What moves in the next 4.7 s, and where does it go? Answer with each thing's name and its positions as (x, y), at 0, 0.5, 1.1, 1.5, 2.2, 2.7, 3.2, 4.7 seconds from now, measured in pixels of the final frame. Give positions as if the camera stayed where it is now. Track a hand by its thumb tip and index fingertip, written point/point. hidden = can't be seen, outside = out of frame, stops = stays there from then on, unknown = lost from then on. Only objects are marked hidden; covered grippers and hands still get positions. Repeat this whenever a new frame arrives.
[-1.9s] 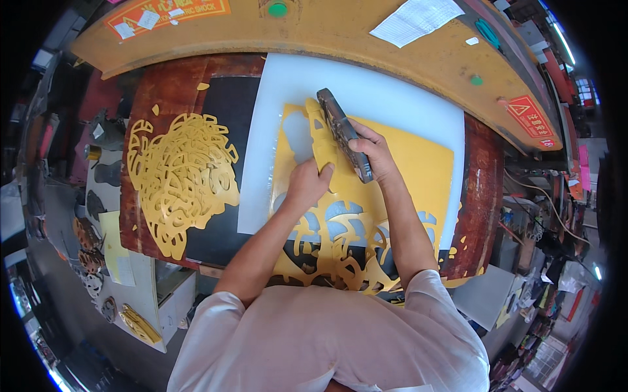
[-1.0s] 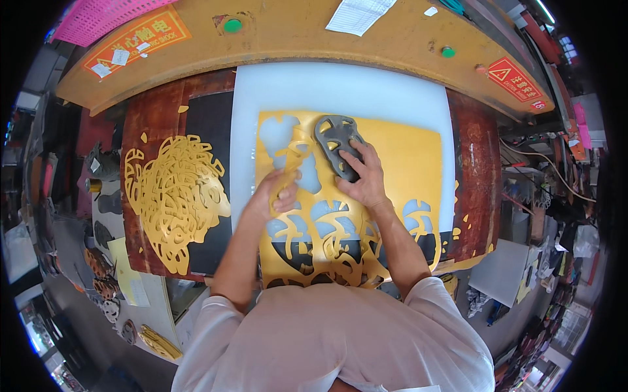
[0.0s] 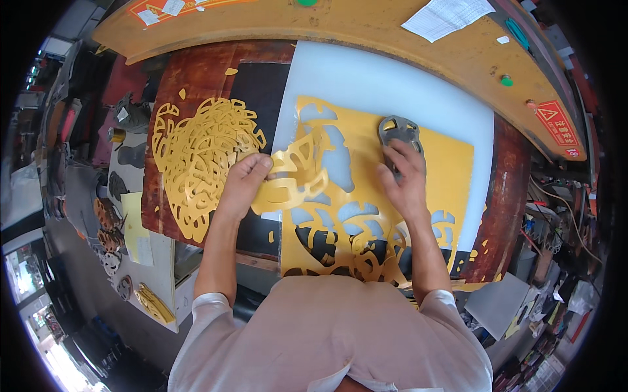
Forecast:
dark metal cutting die: (402, 149) (402, 158) (402, 158) (402, 158) (402, 158) (401, 151) (379, 156) (375, 162)
yellow perforated cut piece: (292, 174) (310, 203) (309, 196) (312, 208) (303, 246) hidden hidden hidden
left hand: (265, 159)/(272, 165) (291, 193)/(297, 199) (286, 197)/(289, 197) (297, 202)/(291, 194) (294, 222)/(310, 216) (297, 181)/(294, 159) (345, 196)/(342, 183) (339, 192)/(337, 183)
right hand: (382, 168)/(386, 151) (317, 210)/(314, 198) (335, 238)/(336, 241) (327, 196)/(324, 186) (368, 176)/(365, 176) (394, 175)/(409, 150) (367, 181)/(373, 157) (385, 210)/(391, 191)

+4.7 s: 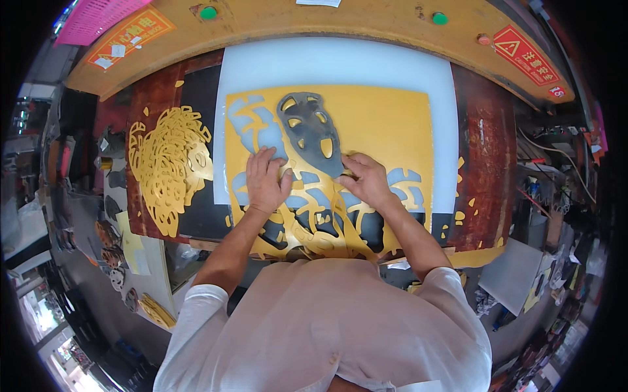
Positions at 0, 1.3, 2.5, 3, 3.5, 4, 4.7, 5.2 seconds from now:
dark metal cutting die: (311, 132) (322, 158) hidden (314, 229) (340, 277) (348, 277) (339, 270) (336, 271)
large yellow sheet: (331, 170) (331, 170) (338, 210) (329, 283) stops
red-brown sliding press table: (316, 152) (326, 147) (322, 197) (324, 276) stops
yellow perforated cut piece: hidden hidden hidden hidden (331, 285) (287, 257) (202, 287) (212, 287)
left hand: (286, 170)/(281, 162) (273, 226)/(271, 224) (275, 243)/(274, 243) (311, 281)/(308, 283) (315, 307)/(309, 307) (273, 283)/(273, 284) (211, 301)/(212, 302) (213, 303)/(209, 301)
right hand: (338, 180)/(342, 160) (403, 212)/(417, 195) (366, 251)/(372, 241) (320, 266)/(332, 241) (335, 297)/(333, 268) (359, 291)/(346, 266) (339, 285)/(341, 258) (334, 287)/(338, 261)

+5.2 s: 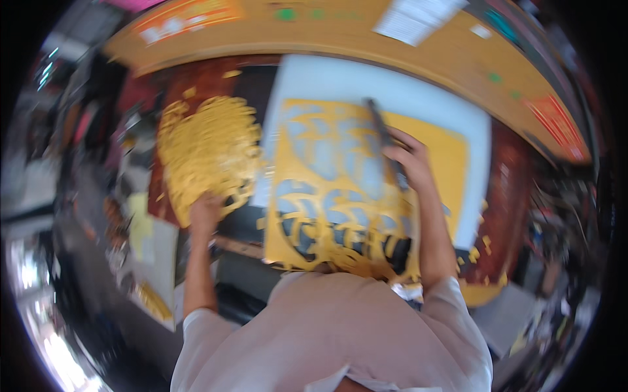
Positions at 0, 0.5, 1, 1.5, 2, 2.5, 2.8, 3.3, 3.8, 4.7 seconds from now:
dark metal cutting die: (387, 144) (431, 161) (478, 203) (405, 151) (402, 155) (401, 154) (399, 150) (398, 151) (404, 150) hidden
red-brown sliding press table: (339, 171) (339, 171) (339, 171) (339, 171) (339, 171) (339, 171) (339, 171) (339, 171) (339, 171) (386, 101)
left hand: (216, 197)/(211, 198) (273, 195)/(269, 181) (403, 257)/(400, 251) (384, 233)/(393, 211) (385, 228)/(390, 214) (387, 226)/(392, 213) (388, 225)/(392, 213) (389, 226)/(393, 214) (367, 225)/(370, 219) (355, 103)/(348, 102)
right hand: (388, 148)/(390, 131) (427, 176)/(435, 155) (474, 220)/(481, 197) (398, 174)/(405, 153) (434, 177)/(438, 169) (409, 175)/(421, 158) (390, 176)/(406, 150) (392, 177)/(403, 154) (407, 176)/(424, 158) (483, 95)/(496, 96)

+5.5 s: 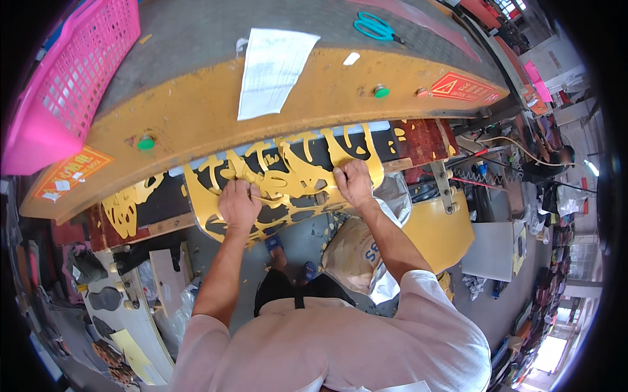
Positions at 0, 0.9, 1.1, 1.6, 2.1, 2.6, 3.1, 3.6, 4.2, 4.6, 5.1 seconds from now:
dark metal cutting die: hidden (307, 199) (338, 202) (340, 196) (343, 191) (345, 192) (385, 194) (351, 192) (356, 194) (356, 194) hidden
large yellow sheet: (285, 176) (301, 246) (305, 256) (297, 244) stops
red-brown sliding press table: (275, 174) (293, 239) (293, 239) (293, 239) (293, 239) (293, 239) (293, 239) (293, 239) (293, 239) (310, 237) (313, 257)
yellow perforated cut piece: hidden hidden (333, 207) (284, 219) (173, 311) (145, 292) hidden hidden hidden hidden hidden
left hand: (253, 187)/(246, 191) (335, 253)/(328, 259) (347, 263)/(337, 263) (269, 248)/(274, 252) (176, 331)/(182, 328) (129, 323)/(135, 316) (280, 278)/(282, 264) (339, 261)/(343, 255) (338, 263)/(343, 255) (315, 312)/(316, 306) (312, 307)/(309, 307)
right hand: (337, 171)/(342, 173) (311, 225)/(306, 195) (342, 213)/(331, 191) (348, 201)/(334, 182) (353, 193)/(336, 177) (351, 192)/(335, 176) (384, 208)/(383, 183) (357, 212)/(356, 190) (403, 217)/(400, 212) (395, 228)/(390, 221) (419, 250)/(430, 227)

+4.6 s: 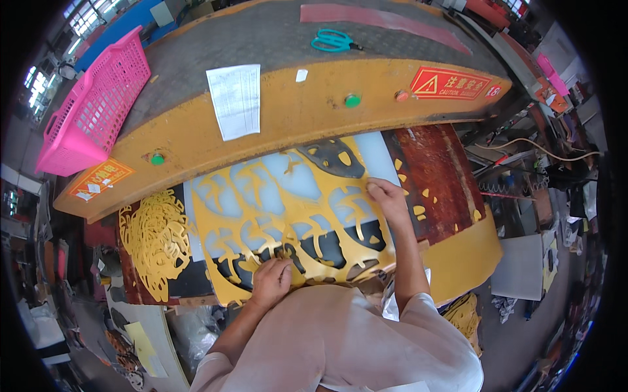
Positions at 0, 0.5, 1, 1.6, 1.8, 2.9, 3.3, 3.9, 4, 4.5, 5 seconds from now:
dark metal cutting die: (332, 157) hidden hidden hidden hidden (392, 259) (393, 253) (451, 281) (482, 294) (475, 314) (464, 259)
large yellow sheet: (287, 214) (287, 214) (300, 240) (300, 245) (304, 261) (322, 318) stops
red-brown sliding press table: (299, 208) (305, 228) (303, 233) (304, 229) (308, 239) (301, 268) stops
yellow perforated cut piece: hidden hidden hidden hidden hidden (380, 268) (215, 356) (214, 341) (201, 342) (196, 340) (196, 343)
left hand: (289, 269)/(290, 263) (289, 267)/(287, 268) (289, 265)/(284, 270) (293, 279)/(289, 284) (309, 311)/(306, 311) (386, 302)/(379, 294) (211, 370)/(222, 374) (214, 364)/(213, 358) (207, 360)/(208, 356) (204, 355)/(207, 358) (203, 358)/(206, 363)
right hand: (371, 186)/(367, 182) (390, 199)/(404, 180) (365, 241)/(367, 234) (365, 256)/(371, 252) (377, 280)/(379, 273) (392, 258)/(380, 255) (404, 248)/(387, 249) (467, 284)/(448, 276) (500, 302)/(486, 288) (488, 313)/(480, 298) (464, 277)/(470, 270)

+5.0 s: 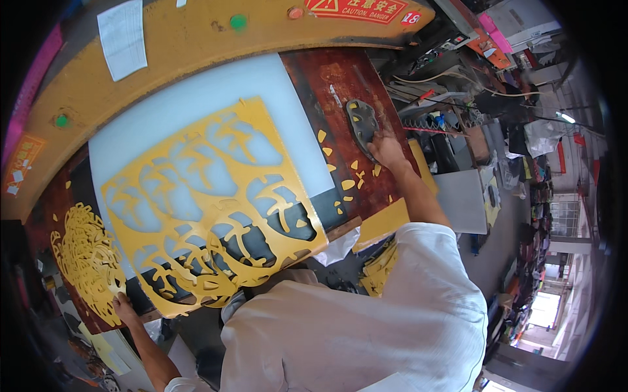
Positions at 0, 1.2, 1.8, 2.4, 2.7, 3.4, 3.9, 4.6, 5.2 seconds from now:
yellow perforated cut piece: (108, 272) (100, 278) (101, 281) (97, 282) (98, 278) (112, 259) (109, 263) (113, 268) (98, 288)
left hand: (117, 291)/(122, 297) (113, 291)/(119, 299) (112, 291)/(117, 298) (108, 293)/(114, 302) (113, 294)/(117, 297) (110, 272)/(113, 269) (120, 270)/(126, 267) (120, 273)/(126, 266) (80, 282)/(82, 271)
right hand: (368, 145)/(375, 141) (362, 208)/(359, 201) (380, 192)/(384, 188) (401, 194)/(402, 192) (371, 211)/(375, 201) (176, 236)/(171, 229) (126, 285)/(128, 281) (122, 262)/(123, 255) (117, 245)/(117, 238)

